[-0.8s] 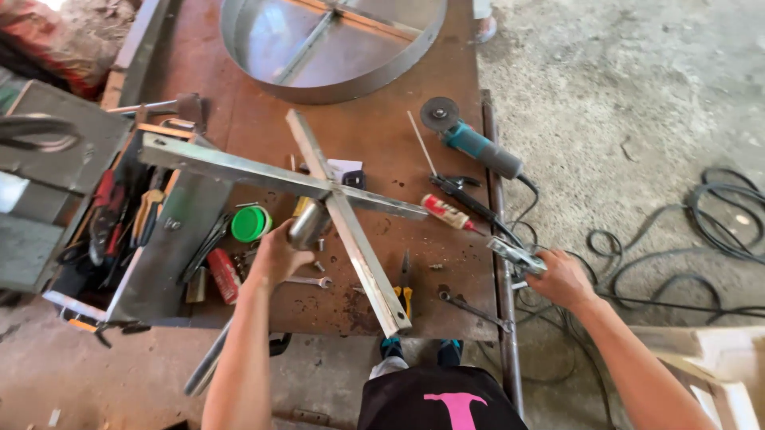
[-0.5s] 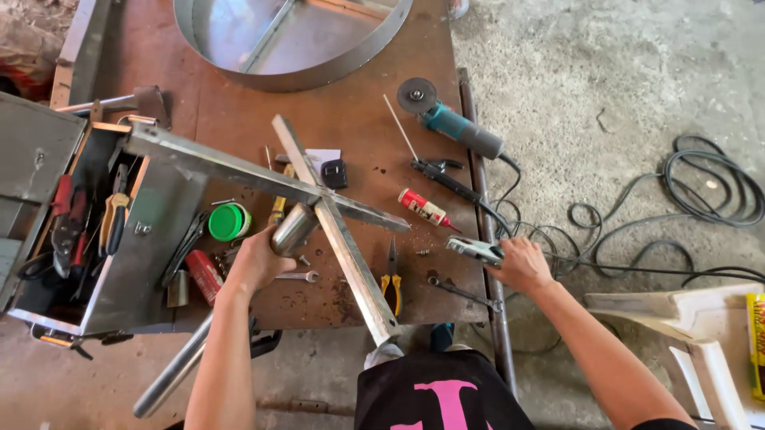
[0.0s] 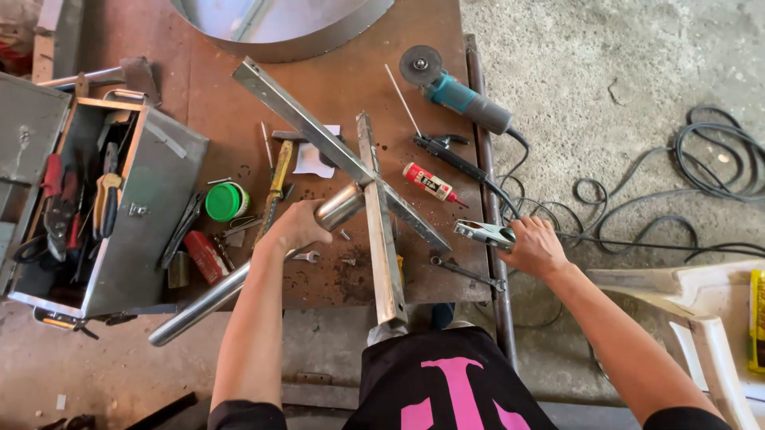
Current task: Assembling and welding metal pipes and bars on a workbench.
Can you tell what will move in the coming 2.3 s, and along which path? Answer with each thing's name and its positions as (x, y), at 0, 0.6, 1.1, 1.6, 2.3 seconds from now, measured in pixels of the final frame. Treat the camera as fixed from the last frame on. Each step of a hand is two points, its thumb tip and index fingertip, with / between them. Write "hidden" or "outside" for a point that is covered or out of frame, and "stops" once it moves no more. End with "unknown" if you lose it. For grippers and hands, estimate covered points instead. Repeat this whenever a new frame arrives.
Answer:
metal cross frame with pipe shaft: (366, 188) (375, 186) (374, 182) (374, 185) (391, 192)
silver welding ground clamp: (484, 233) (467, 228) stops
small red and white bottle: (430, 183) (430, 183) (430, 183) (430, 183) (417, 125)
left hand: (326, 240)/(328, 215) (340, 237)/(337, 218) (340, 237)/(338, 216) (342, 237)/(334, 214) (352, 243)/(346, 214)
right hand: (499, 249)/(513, 229) (491, 241)/(503, 223) (497, 228)/(497, 223) (459, 224)/(472, 196) (438, 152)/(447, 126)

